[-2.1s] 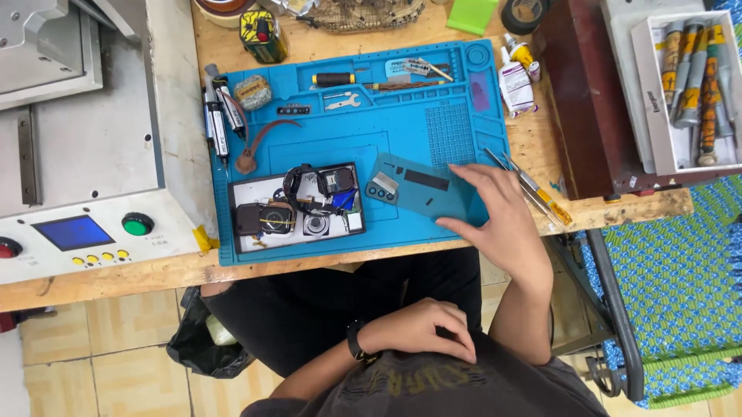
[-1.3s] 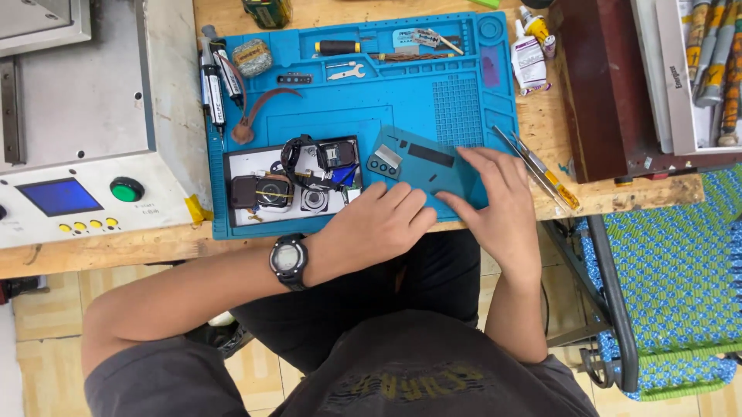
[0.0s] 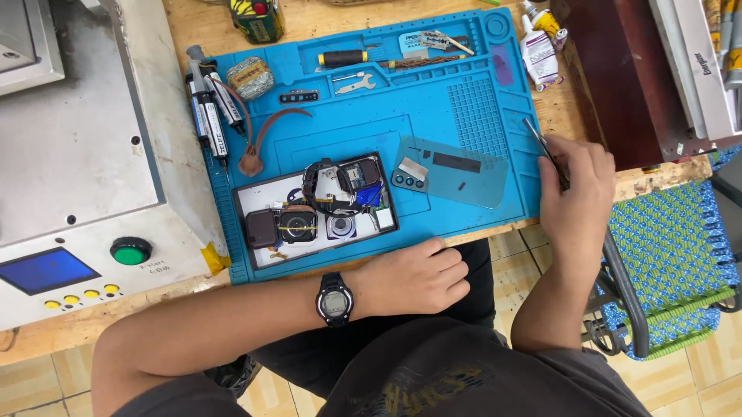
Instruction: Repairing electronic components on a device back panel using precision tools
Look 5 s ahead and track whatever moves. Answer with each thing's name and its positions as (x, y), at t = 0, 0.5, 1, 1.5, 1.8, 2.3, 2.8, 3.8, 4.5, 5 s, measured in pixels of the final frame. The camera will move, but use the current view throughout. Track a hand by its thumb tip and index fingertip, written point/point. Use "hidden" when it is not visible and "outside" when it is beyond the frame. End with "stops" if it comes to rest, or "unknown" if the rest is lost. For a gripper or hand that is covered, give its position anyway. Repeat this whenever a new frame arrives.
translucent phone back panel: (450, 173) (450, 173) (450, 173) (451, 175) (451, 174) (452, 175) (450, 172) (464, 174) (451, 158) (451, 156)
metal tweezers: (546, 152) (603, 133) (523, 165) (519, 147) (521, 149) (510, 148) (507, 144) (526, 160) (474, 81) (469, 153)
left hand: (458, 271)/(439, 287) (456, 275)/(438, 284) (458, 278)/(438, 283) (455, 278)/(435, 285) (455, 278)/(435, 283) (454, 278)/(436, 280) (453, 274)/(437, 277) (451, 272)/(436, 276) (409, 210)/(407, 189) (402, 197)/(393, 154)
right hand: (546, 159)/(548, 139) (605, 157)/(605, 139) (487, 214)/(533, 192) (484, 211)/(514, 168) (486, 209)/(530, 185) (485, 209)/(526, 183) (486, 206)/(520, 175) (502, 191)/(541, 185) (468, 118)/(508, 108) (445, 157)/(453, 138)

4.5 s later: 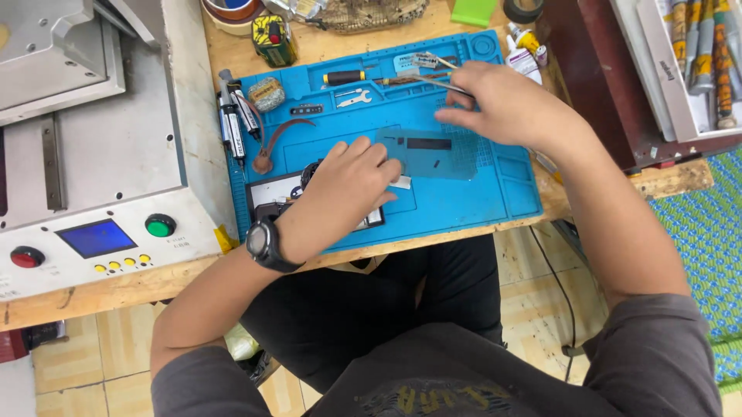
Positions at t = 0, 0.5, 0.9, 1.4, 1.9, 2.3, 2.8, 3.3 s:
translucent phone back panel: (427, 153) (425, 150) (403, 140) (427, 153) (430, 151) (416, 113) stops
metal tweezers: (445, 86) (439, 147) (405, 180) (430, 133) (431, 132) (422, 104) (409, 172) (408, 175)
box tray of smartwatch parts: (304, 197) (304, 197) (319, 199) stops
left hand: (389, 199)/(385, 178) (374, 181)/(367, 145) (354, 241)/(349, 151) (354, 236)/(351, 154) (355, 236)/(349, 156) (359, 237)/(352, 158) (350, 239)/(348, 157) (350, 238)/(347, 152)
right hand: (441, 118)/(474, 108) (417, 150)/(422, 133) (406, 187)/(393, 159) (432, 161)/(439, 121) (437, 160)/(434, 122) (426, 113)/(416, 82) (415, 177)/(408, 161) (415, 176)/(408, 167)

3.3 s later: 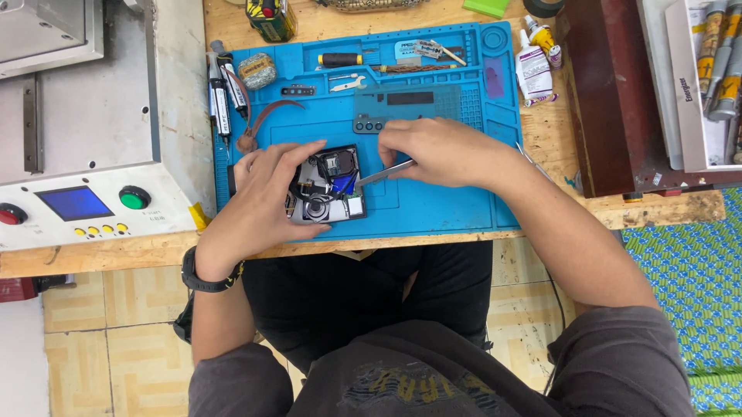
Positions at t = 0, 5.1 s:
metal tweezers: (388, 173) (438, 146)
box tray of smartwatch parts: (299, 188) (349, 183)
right hand: (395, 175)/(390, 165) (452, 159)/(449, 160)

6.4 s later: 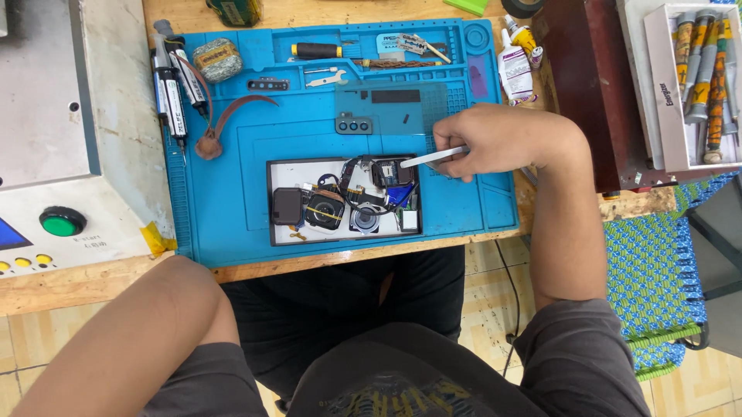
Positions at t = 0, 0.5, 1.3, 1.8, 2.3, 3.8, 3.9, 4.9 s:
metal tweezers: (435, 156) (435, 157) (426, 158) (430, 149) (440, 154) (463, 87) (460, 93) (453, 114)
box tray of smartwatch parts: (344, 199) (344, 199) (344, 199) (344, 199) (357, 199) (309, 199) stops
small razor blade: hidden hidden hidden hidden hidden (466, 117) (463, 123) (461, 139)
right hand: (447, 174)/(446, 171) (438, 168)/(450, 170) (427, 175)/(453, 160) (429, 169)/(461, 156) (445, 172)/(469, 178) (457, 104)/(470, 120) (453, 112)/(465, 125) (451, 131)/(456, 136)

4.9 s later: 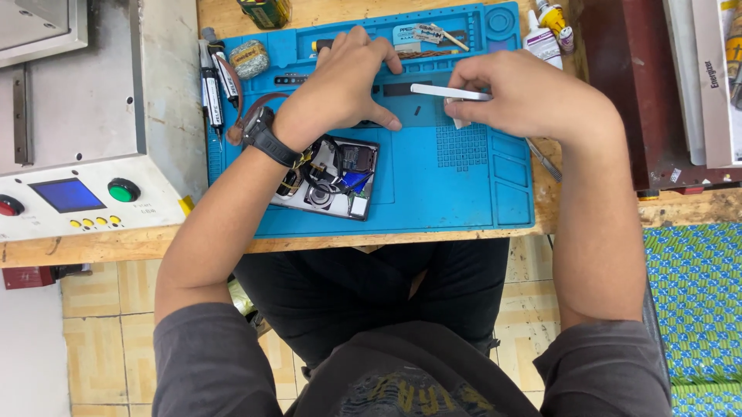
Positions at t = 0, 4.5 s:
translucent phone back panel: (406, 104) (405, 170)
left hand: (395, 128)/(396, 71) (372, 187)/(392, 158)

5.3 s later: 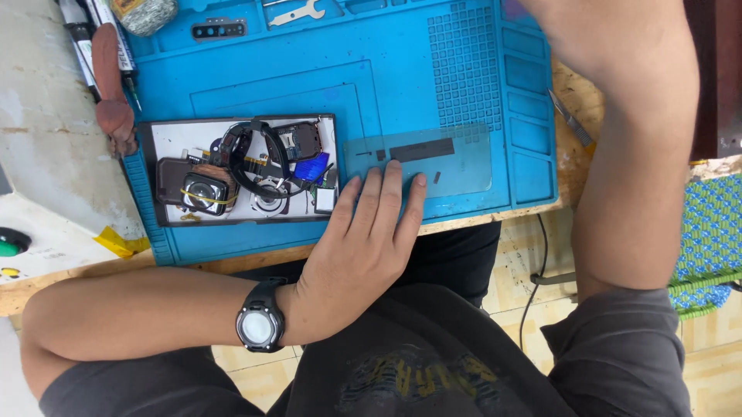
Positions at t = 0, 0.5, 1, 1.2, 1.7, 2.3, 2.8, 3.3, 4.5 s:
translucent phone back panel: (417, 163) (436, 157) (438, 150) (441, 150) (446, 148) (444, 155) stops
metal tweezers: hidden (541, 238) (501, 261) (502, 273) (502, 280) (443, 266) (431, 260) (516, 223) (501, 67)
small razor blade: hidden (496, 190) (471, 177) (472, 185) (474, 192) (451, 200) (447, 205) (443, 209) (432, 156)
left hand: (405, 216)/(419, 178) (429, 207)/(438, 172) (435, 197)/(441, 166) (437, 195)/(442, 168) (441, 185)/(441, 166) (454, 221)/(457, 185) (458, 207)/(462, 200) (444, 207)/(455, 198) (428, 194)/(443, 165)

